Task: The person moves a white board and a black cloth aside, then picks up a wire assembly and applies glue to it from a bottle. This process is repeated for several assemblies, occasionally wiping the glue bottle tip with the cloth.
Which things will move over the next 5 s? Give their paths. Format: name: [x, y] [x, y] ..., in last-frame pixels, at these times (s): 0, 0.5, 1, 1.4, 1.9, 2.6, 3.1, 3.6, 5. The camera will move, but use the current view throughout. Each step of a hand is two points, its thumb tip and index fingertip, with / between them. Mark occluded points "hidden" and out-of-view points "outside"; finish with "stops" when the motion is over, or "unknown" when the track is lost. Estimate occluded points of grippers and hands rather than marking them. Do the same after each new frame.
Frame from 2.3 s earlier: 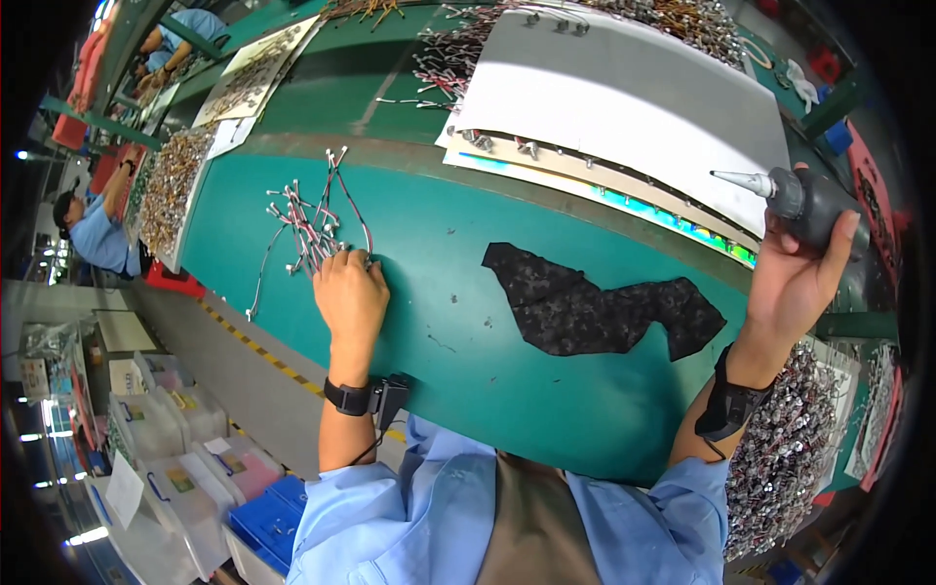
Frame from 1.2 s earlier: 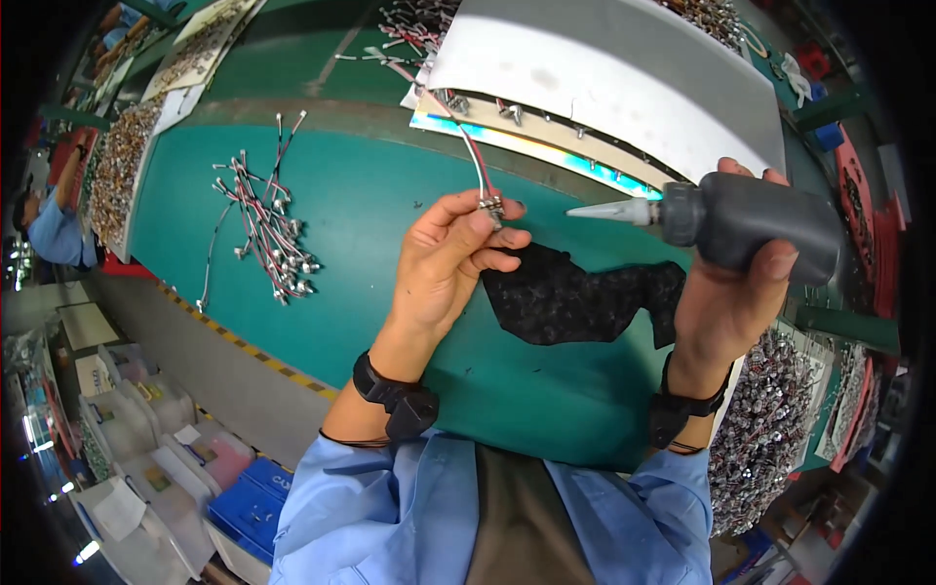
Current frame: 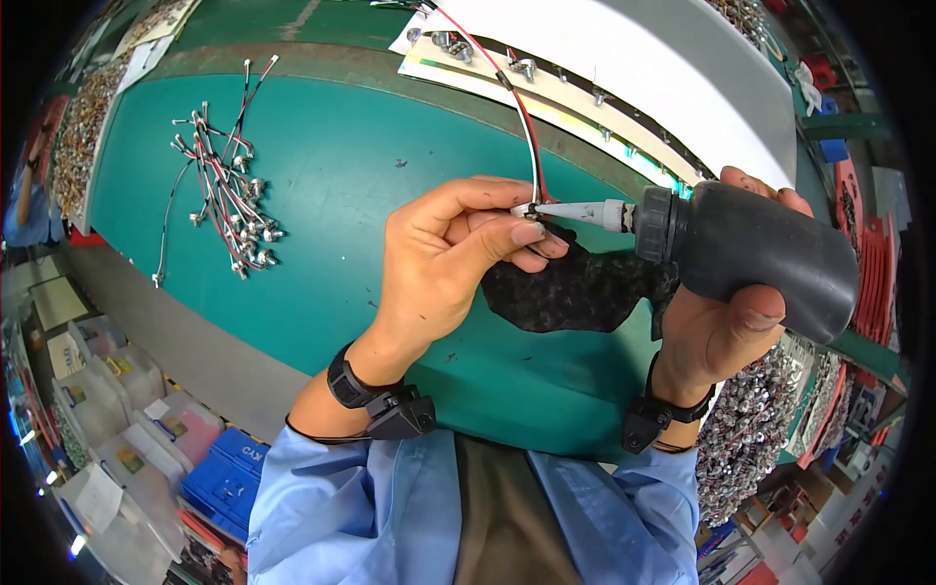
dark glue bottle with nozzle: [746, 252] [748, 250] [750, 249] [750, 250] [751, 226] [854, 252] [854, 272] [860, 270] [854, 255]
potentiometer wire assembly: [534, 206] [535, 208] [531, 206] [527, 205] [522, 203] [442, 185] [596, 28] [608, 62] [684, 135]

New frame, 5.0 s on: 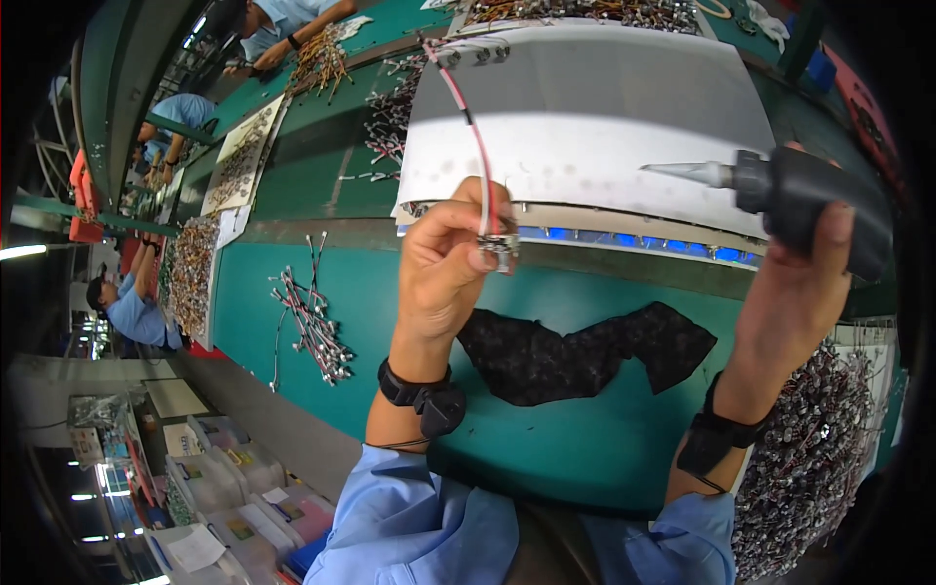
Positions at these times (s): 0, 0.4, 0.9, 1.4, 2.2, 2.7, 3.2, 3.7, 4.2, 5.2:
dark glue bottle with nozzle: [807, 202] [866, 228] [873, 231] [875, 235] [659, 224] [678, 248] [701, 238] [680, 260] [586, 309] [570, 313]
potentiometer wire assembly: [496, 241] [449, 44] [448, 54] [447, 65] [447, 65] [447, 65] [447, 65] hidden hidden hidden
potentiometer wire assembly: hidden hidden hidden hidden hidden hidden [332, 283] [403, 297] [460, 318] [460, 320]
left hand: [483, 252]/[492, 229] [483, 55]/[475, 49] [516, 41]/[503, 44] [384, 131]/[380, 129] [326, 324]/[319, 317] [333, 316]/[333, 304] [321, 292]/[319, 277] [391, 308]/[391, 286] [454, 332]/[451, 311] [456, 334]/[455, 315]
right hand: [840, 209]/[822, 166] [896, 262]/[889, 230] [901, 265]/[892, 228] unknown

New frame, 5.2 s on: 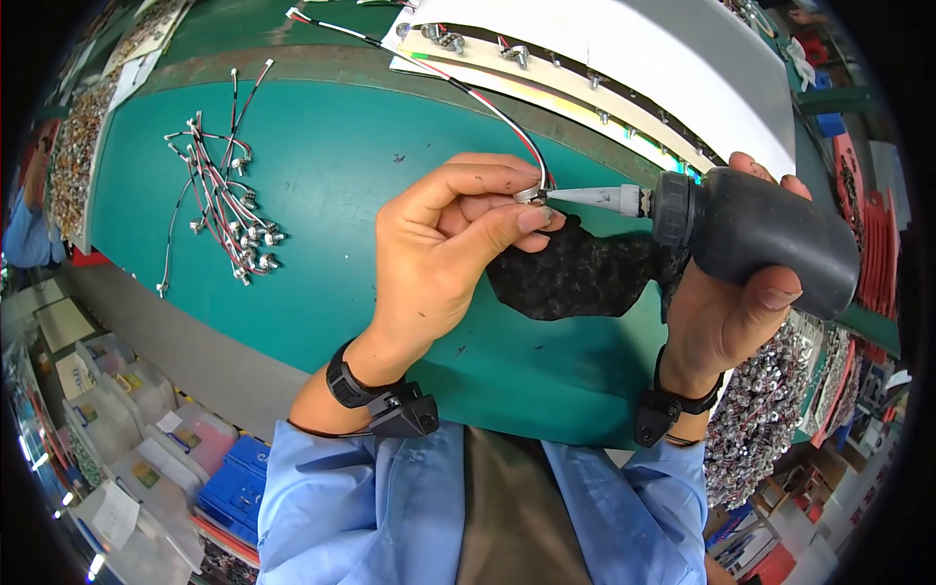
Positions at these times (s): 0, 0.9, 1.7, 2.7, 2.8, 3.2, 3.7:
dark glue bottle with nozzle: [755, 233] hidden [773, 176] [773, 263] [772, 264] [781, 266] [778, 237]

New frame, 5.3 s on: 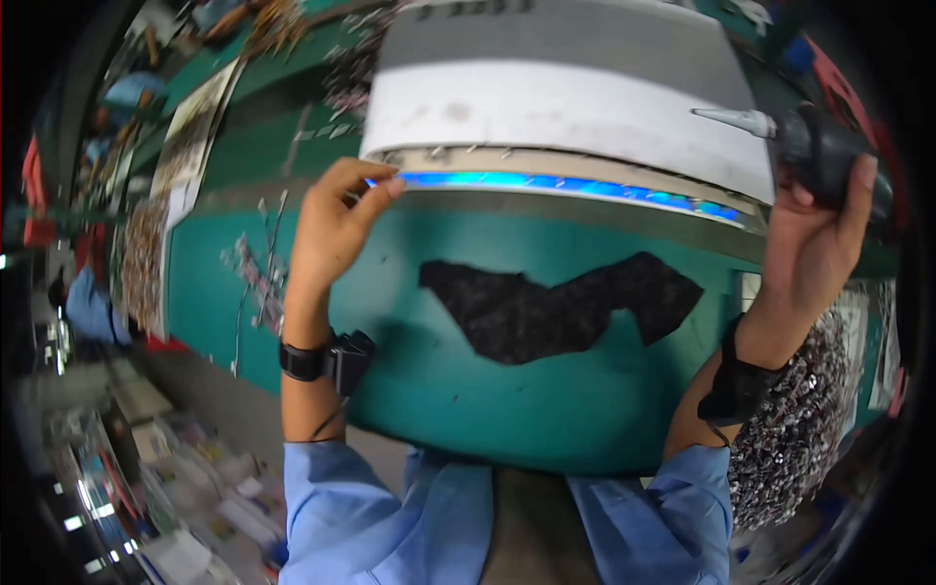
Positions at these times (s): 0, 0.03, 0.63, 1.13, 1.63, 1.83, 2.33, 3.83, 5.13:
dark glue bottle with nozzle: [822, 154] [816, 157] [590, 233] [583, 269] [546, 297] [544, 299] [540, 302] [547, 296] [834, 202]
potentiometer wire assembly: hidden hidden hidden [414, 290] [446, 302] [446, 302] [446, 303] [440, 305] hidden
left hand: [397, 179]/[391, 170] [382, 220]/[377, 209] [283, 288]/[274, 279] [405, 303]/[405, 282] [436, 318]/[433, 297] [437, 318]/[433, 297] [436, 319]/[434, 296] [431, 322]/[431, 299] [534, 3]/[523, 3]
right hand: [864, 170]/[839, 125] [859, 167]/[832, 120] [623, 225]/[600, 171] [597, 292]/[601, 192] [529, 340]/[579, 215] unknown

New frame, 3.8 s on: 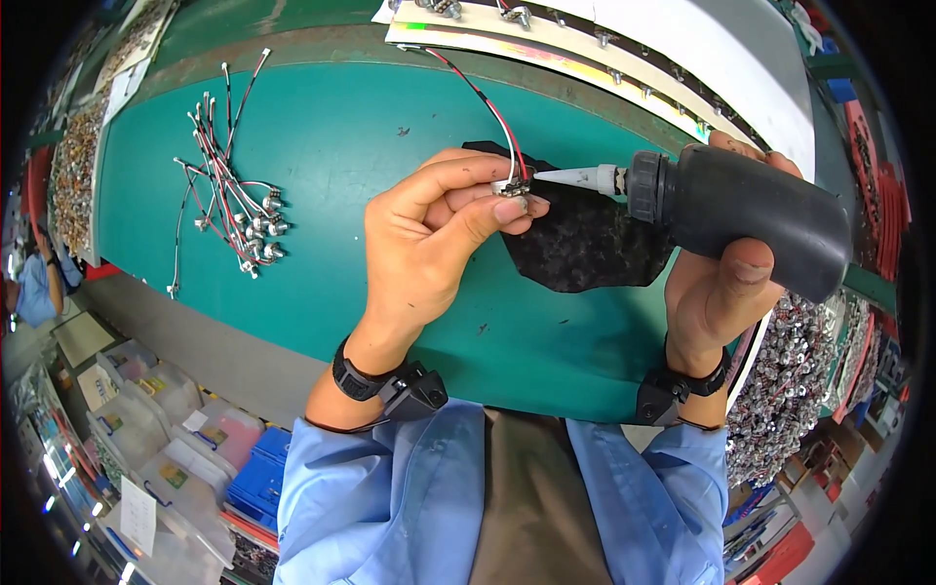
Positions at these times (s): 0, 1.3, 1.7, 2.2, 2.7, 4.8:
dark glue bottle with nozzle: [743, 209] [876, 228] [875, 229] [839, 158] [812, 146] [760, 204]
potentiometer wire assembly: [513, 184] hidden outside stops
left hand: [507, 204]/[513, 171] outside outside [253, 206]/[246, 199] [282, 200]/[262, 193] unknown
right hand: [761, 260]/[770, 137] [897, 255]/[889, 220] [895, 255]/[888, 220] [875, 187]/[858, 143] [866, 176]/[827, 109] [790, 276]/[784, 122]

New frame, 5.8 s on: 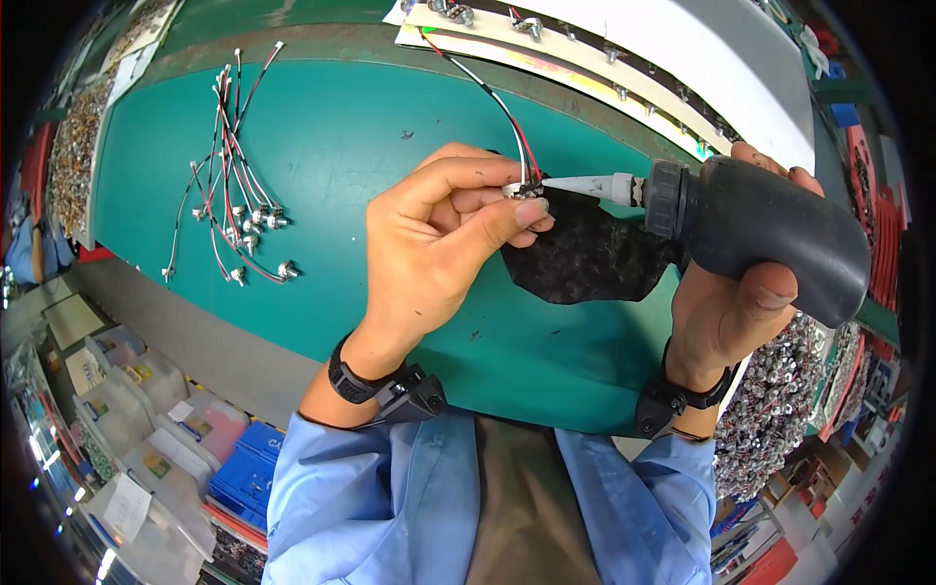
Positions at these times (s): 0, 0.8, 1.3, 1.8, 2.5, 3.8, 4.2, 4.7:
dark glue bottle with nozzle: hidden [771, 175] [850, 219] [854, 230] [847, 213] [819, 225] [771, 225] [765, 231]
potentiometer wire assembly: [525, 187] [508, 176] outside outside outside hidden hidden hidden
potentiometer wire assembly: hidden hidden hidden hidden hidden [502, 141] [539, 178] [550, 187]
left hand: [523, 208]/[523, 177] [505, 199]/[508, 167] outside outside [236, 195]/[224, 183] [502, 152]/[507, 133] [538, 200]/[539, 173] [544, 208]/[546, 181]

